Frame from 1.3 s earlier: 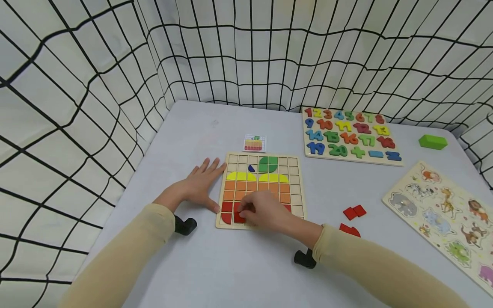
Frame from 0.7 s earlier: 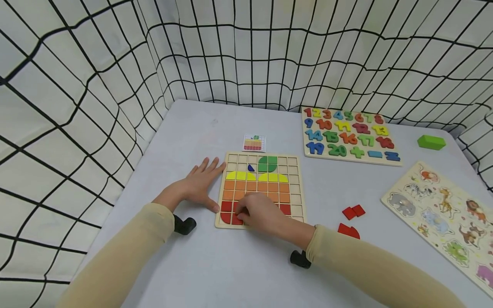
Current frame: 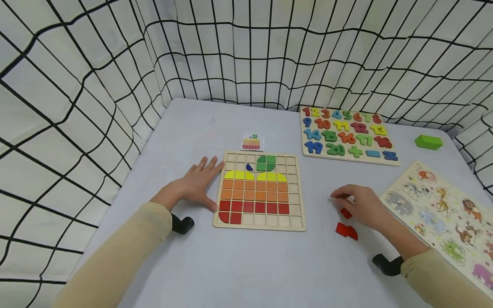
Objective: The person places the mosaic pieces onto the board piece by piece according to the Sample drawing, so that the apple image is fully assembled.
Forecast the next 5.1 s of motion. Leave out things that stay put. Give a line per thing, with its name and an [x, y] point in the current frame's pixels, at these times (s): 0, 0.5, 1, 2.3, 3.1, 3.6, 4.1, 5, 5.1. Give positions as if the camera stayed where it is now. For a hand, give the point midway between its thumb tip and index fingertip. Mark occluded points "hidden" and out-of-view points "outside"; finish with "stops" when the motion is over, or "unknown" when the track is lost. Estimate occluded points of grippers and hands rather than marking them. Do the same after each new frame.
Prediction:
red square mosaic tile: [347, 213] [347, 212] [314, 207] [248, 219] stops
red square mosaic tile: [356, 210] [356, 210] [356, 210] [356, 210] [356, 210] [352, 209] [287, 209] [260, 219] [260, 219]
right hand: [319, 200] [334, 212] [306, 205] [238, 215] [335, 203] [338, 210] [283, 207] [251, 217] [251, 217]

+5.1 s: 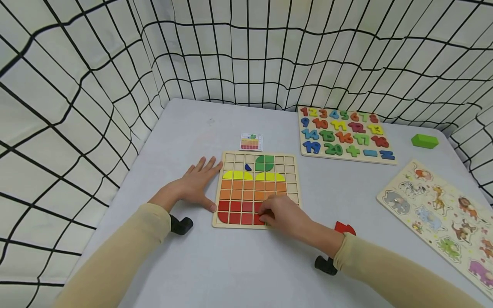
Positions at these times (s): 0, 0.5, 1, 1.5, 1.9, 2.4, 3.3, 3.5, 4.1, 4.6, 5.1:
red square mosaic tile: [340, 227] [340, 227] [339, 228] [323, 224] [277, 219] [271, 220] stops
red quarter-circle mosaic tile: [350, 230] [350, 230] [350, 230] [350, 230] [350, 230] [350, 230] [350, 230] [350, 230] [351, 229] [351, 229] [311, 220]
right hand: [250, 217] [301, 206] [326, 230] [312, 223] [270, 217] [261, 217] [257, 219] [258, 219] [318, 213] [336, 231] [302, 216]

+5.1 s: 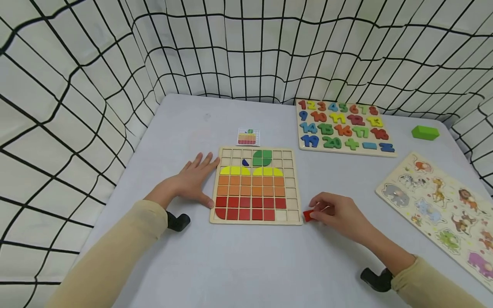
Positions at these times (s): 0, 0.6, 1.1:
red quarter-circle mosaic tile: [308, 216] [280, 215] [280, 215]
right hand: [300, 212] [274, 212] [275, 215]

